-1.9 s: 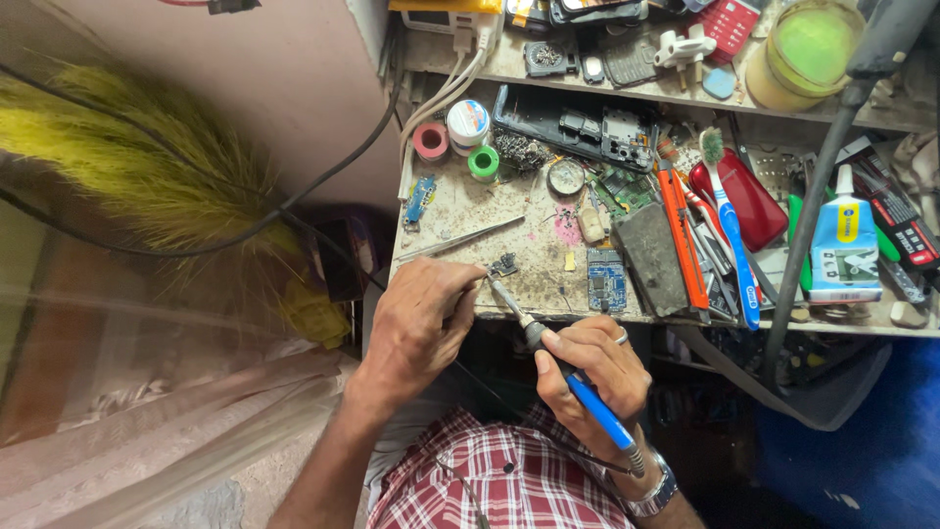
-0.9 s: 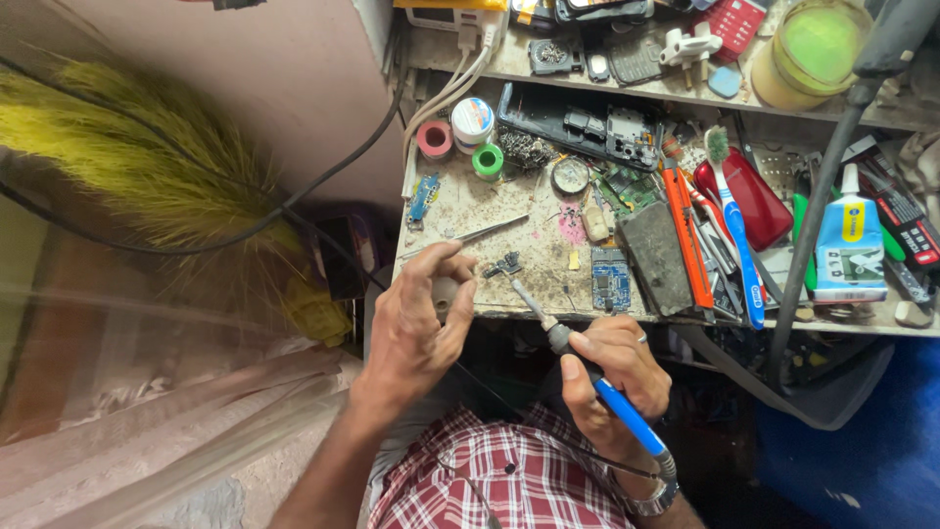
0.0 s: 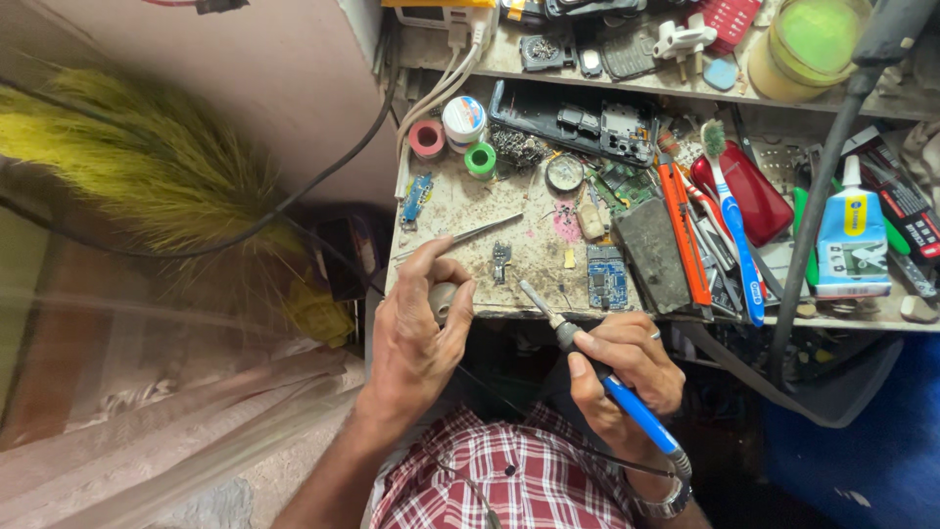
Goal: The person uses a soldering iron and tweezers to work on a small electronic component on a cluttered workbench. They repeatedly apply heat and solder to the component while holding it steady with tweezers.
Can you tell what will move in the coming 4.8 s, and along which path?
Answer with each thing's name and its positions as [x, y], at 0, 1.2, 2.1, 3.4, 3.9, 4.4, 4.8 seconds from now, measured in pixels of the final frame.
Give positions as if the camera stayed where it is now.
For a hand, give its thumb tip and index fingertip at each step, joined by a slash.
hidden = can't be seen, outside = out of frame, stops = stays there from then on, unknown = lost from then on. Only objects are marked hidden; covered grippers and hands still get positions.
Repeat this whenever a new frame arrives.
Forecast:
blue soldering iron: [604, 378] [602, 370] [600, 359] [603, 360] stops
white conical solder spool: [442, 298] [480, 315] stops
left hand: [470, 285]/[446, 235] [496, 299]/[478, 257] [493, 297]/[480, 266] [492, 294]/[480, 274] stops
right hand: [572, 351]/[582, 338] [570, 347]/[578, 331] [566, 345]/[573, 322] [566, 348]/[568, 327] [572, 345]/[575, 324] stops

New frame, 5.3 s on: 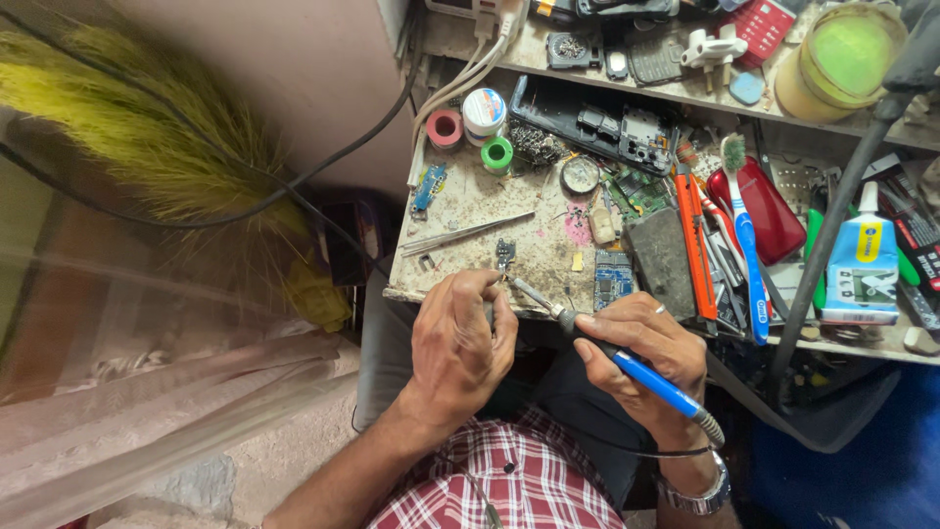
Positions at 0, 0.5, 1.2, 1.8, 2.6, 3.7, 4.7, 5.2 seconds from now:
white conical solder spool: [488, 312] [484, 310] [483, 311] [485, 313] [482, 309] [468, 289] [549, 236] [549, 236]
left hand: [502, 296]/[494, 273] [503, 295]/[491, 266] [503, 294]/[487, 272] [502, 295]/[488, 275] [500, 296]/[491, 266] [492, 271]/[477, 236] [497, 295]/[500, 250] [501, 289]/[506, 247]

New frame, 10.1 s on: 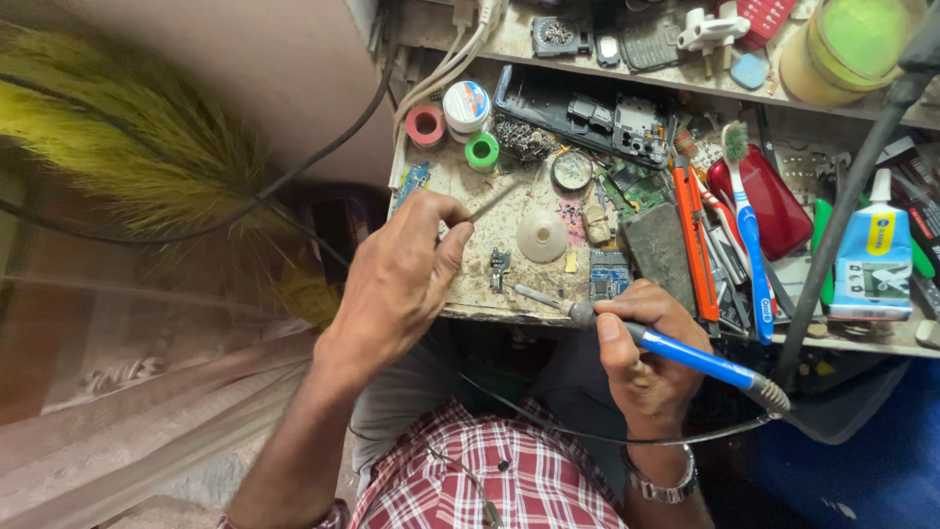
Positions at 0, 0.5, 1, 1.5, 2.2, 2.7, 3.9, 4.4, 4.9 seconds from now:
metal tweezers: [467, 220] [438, 241] stops
left hand: [468, 234]/[455, 218] [458, 252]/[444, 238] [458, 260]/[445, 243] stops

